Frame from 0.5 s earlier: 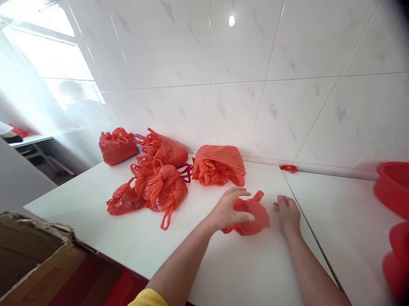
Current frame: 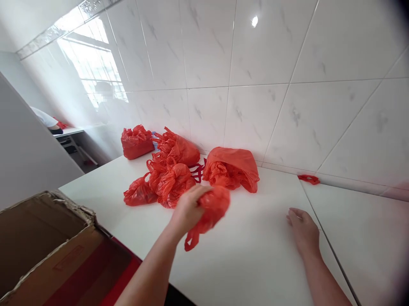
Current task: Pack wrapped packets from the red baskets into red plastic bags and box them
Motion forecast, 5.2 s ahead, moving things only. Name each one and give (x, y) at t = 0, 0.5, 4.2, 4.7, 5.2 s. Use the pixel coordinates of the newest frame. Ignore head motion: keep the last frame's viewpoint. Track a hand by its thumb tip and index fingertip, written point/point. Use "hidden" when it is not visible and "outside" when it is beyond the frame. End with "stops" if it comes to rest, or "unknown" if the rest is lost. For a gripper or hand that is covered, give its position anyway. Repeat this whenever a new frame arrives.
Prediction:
red plastic bag: (139, 193) (139, 193) (149, 200) (40, 199) hidden
red plastic bag: (157, 176) (157, 176) (181, 204) (70, 182) hidden
left hand: (199, 206)/(215, 192) (176, 208)/(163, 185) (174, 205)/(175, 202) (34, 188)/(32, 188) (122, 181)/(114, 169)

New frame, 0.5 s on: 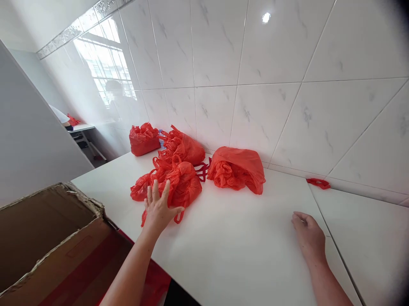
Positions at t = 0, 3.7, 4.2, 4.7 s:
red plastic bag: (140, 190) (157, 196) (57, 190) hidden
red plastic bag: (162, 170) (185, 201) (83, 175) hidden
left hand: (181, 205)/(169, 182) (178, 203)/(179, 199) (51, 179)/(49, 179) (130, 176)/(122, 164)

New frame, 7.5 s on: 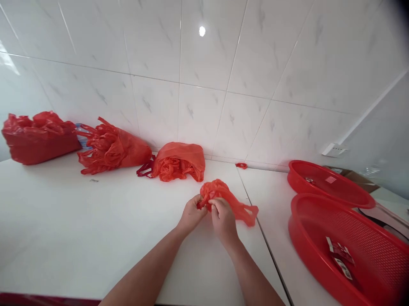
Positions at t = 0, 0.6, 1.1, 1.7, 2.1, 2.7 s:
red plastic bag: (224, 199) (219, 207) (215, 202) (217, 201) (220, 198) (222, 197)
left hand: (204, 209)/(203, 209) (225, 230)/(237, 233) (194, 198)/(201, 197) (208, 202)/(211, 195) (217, 225)/(222, 210) (208, 193)/(209, 179)

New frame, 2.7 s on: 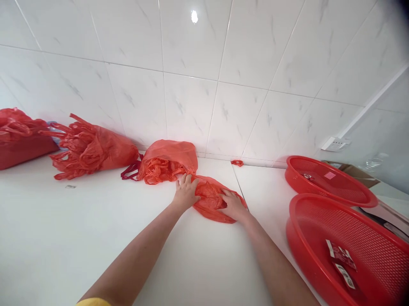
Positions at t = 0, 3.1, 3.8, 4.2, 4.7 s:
bunch of red and white wrapped packets: (342, 262) (267, 194) (209, 199) stops
left hand: (199, 196)/(199, 181) (193, 197)/(190, 190) stops
right hand: (216, 211)/(217, 195) (259, 194)/(256, 191) unknown

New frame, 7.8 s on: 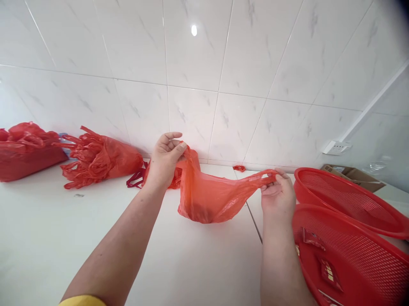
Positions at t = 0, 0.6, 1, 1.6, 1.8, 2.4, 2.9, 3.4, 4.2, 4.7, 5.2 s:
red plastic bag: (210, 198) (199, 206) (204, 211) (209, 215) (207, 219) (209, 223) (210, 225) (211, 226) (216, 217) (216, 208) (176, 213)
left hand: (188, 145)/(184, 137) (169, 197)/(145, 172) (191, 203)/(188, 190) (199, 191)/(203, 195) (201, 196)/(201, 193) (208, 205)/(204, 184) (206, 201)/(210, 197) (204, 198)/(203, 202) (197, 197)/(196, 205) (208, 203)/(198, 184) (162, 211)/(166, 206)
right hand: (277, 176)/(277, 171) (231, 202)/(240, 175) (219, 191)/(217, 190) (222, 190)/(219, 191) (207, 200)/(206, 190) (209, 198)/(209, 196) (216, 196)/(212, 194) (210, 204)/(212, 197) (236, 194)/(236, 192) (230, 192)/(227, 195) (226, 193)/(223, 193)

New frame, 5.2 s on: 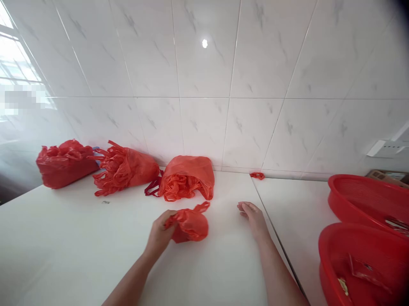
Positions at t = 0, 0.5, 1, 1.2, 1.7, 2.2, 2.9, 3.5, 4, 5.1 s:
red plastic bag: (190, 224) (127, 219) (120, 224) stops
red plastic bag: hidden hidden (177, 184) (197, 193) (218, 201) (235, 220) (216, 208) (249, 214) (242, 222) (229, 242)
left hand: (175, 222)/(180, 216) (143, 210)/(136, 202) (173, 184)/(173, 187) (192, 196)/(190, 196) (205, 219)/(202, 196) (224, 222)/(226, 207) (197, 207)/(199, 207) (212, 219)/(214, 218) (241, 239)/(255, 235) (212, 230)/(218, 222)
right hand: (242, 203)/(239, 204) (234, 207)/(231, 209) (236, 206)/(232, 207) (228, 205)/(226, 205) (242, 202)/(242, 206) (245, 209)/(247, 207) (267, 207)/(265, 208) unknown

